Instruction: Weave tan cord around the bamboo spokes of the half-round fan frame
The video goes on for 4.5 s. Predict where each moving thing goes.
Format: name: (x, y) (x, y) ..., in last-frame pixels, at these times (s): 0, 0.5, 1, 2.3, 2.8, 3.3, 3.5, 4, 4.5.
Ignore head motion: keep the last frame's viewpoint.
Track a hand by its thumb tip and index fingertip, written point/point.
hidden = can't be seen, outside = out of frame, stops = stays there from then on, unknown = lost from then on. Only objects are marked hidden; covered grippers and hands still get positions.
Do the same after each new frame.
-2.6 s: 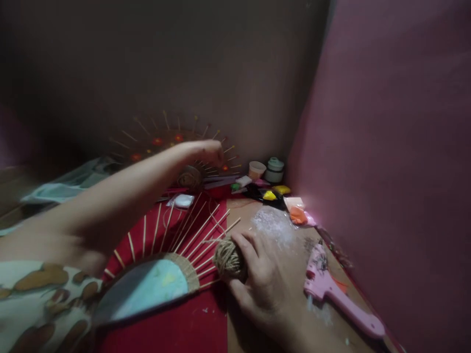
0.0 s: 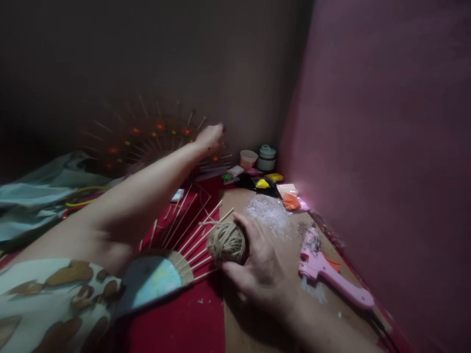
ball of tan cord: (227, 243) (230, 238) (223, 243) (250, 238) (302, 207) (280, 201) (262, 193) (223, 166) (209, 182)
right hand: (230, 259)/(232, 216) (221, 266)/(231, 217) (215, 288)/(223, 230) (263, 227)/(242, 233) (330, 204)/(290, 200) (294, 191)/(274, 189) (273, 181)/(256, 181) (229, 154)/(223, 156) outside/(77, 305)

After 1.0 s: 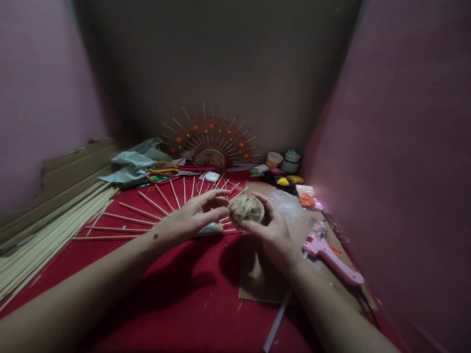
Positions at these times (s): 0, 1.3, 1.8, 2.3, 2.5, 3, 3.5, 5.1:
ball of tan cord: (247, 210) (266, 212) (311, 195) (294, 192) (281, 183) (252, 162) (239, 172) (239, 172)
left hand: (230, 208)/(232, 198) (194, 183)/(199, 181) (197, 113)/(198, 115) (134, 126)/(137, 127) (153, 184)/(159, 180) (156, 198)/(161, 207) (181, 215)/(184, 227) (216, 119)/(215, 119)
right hand: (241, 226)/(250, 196) (278, 199)/(262, 202) (330, 190)/(301, 185) (307, 183)/(291, 180) (291, 173)/(278, 172) (259, 152)/(253, 153) (176, 229)/(173, 212) (250, 213)/(238, 206)

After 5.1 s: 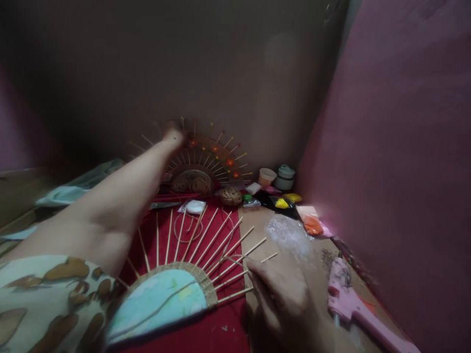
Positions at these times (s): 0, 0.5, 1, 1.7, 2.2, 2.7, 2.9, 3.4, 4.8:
left hand: (199, 136)/(197, 136) (194, 149)/(193, 147) (192, 278)/(202, 254) (225, 303)/(233, 276) (219, 311)/(220, 271) (195, 305)/(205, 328) (213, 314)/(216, 334) (222, 327)/(217, 351) (219, 335)/(224, 327)
right hand: (259, 278)/(240, 267) (268, 268)/(257, 259) (314, 241)/(302, 228) (275, 249)/(264, 245) (272, 243)/(264, 240) (295, 211)/(293, 200) (267, 245)/(259, 220) (225, 316)/(228, 283) (229, 318)/(227, 299)

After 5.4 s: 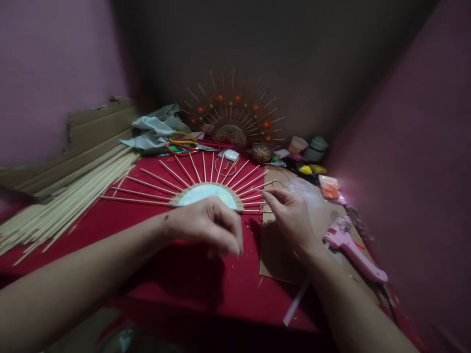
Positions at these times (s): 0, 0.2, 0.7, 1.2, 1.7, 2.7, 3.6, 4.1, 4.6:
half-round fan frame with bamboo spokes: (208, 193) (208, 193) (208, 193) (208, 193) (208, 193) (208, 193) (208, 193) (213, 199) (212, 216)
left hand: (240, 245)/(245, 248) (244, 297)/(260, 314) (254, 268)/(249, 274) (254, 268)/(258, 270) (256, 264)/(260, 267) (258, 264)/(256, 269) (206, 220)/(207, 224) (157, 201)/(161, 197) (167, 228)/(170, 236)
right hand: (265, 193)/(259, 195) (280, 186)/(275, 184) (287, 184)/(282, 181) (279, 186)/(273, 186) (259, 202)/(258, 202) (221, 213)/(222, 202) (212, 182)/(214, 187) (219, 183)/(222, 188) (218, 190)/(222, 197)

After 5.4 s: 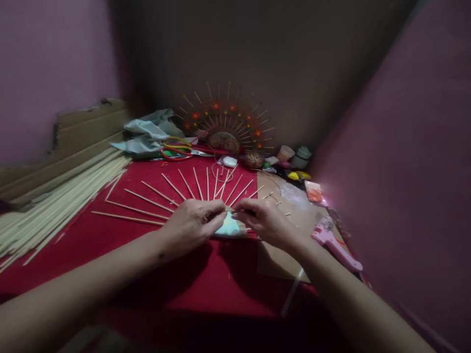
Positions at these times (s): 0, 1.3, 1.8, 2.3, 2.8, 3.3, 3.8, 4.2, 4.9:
pink hot glue gun: (331, 241) (331, 241) (295, 234) (243, 223) (160, 207) (171, 206) (155, 208) (164, 209) (166, 209)
left hand: (224, 214)/(220, 224) (146, 147)/(140, 154) (168, 171)/(166, 171) (174, 176)/(173, 177) (177, 176)/(176, 179) stops

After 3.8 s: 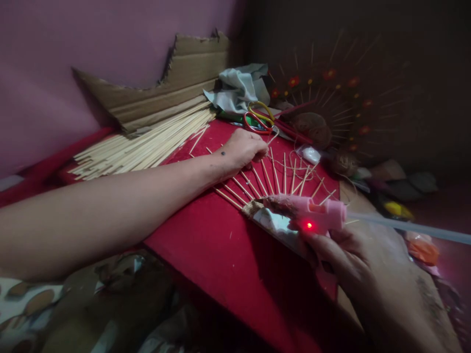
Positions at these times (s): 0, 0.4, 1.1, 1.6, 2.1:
right hand: (304, 229)/(314, 262) (305, 230)/(323, 266) (307, 230)/(322, 266) (303, 229)/(315, 261) (303, 228)/(314, 260)

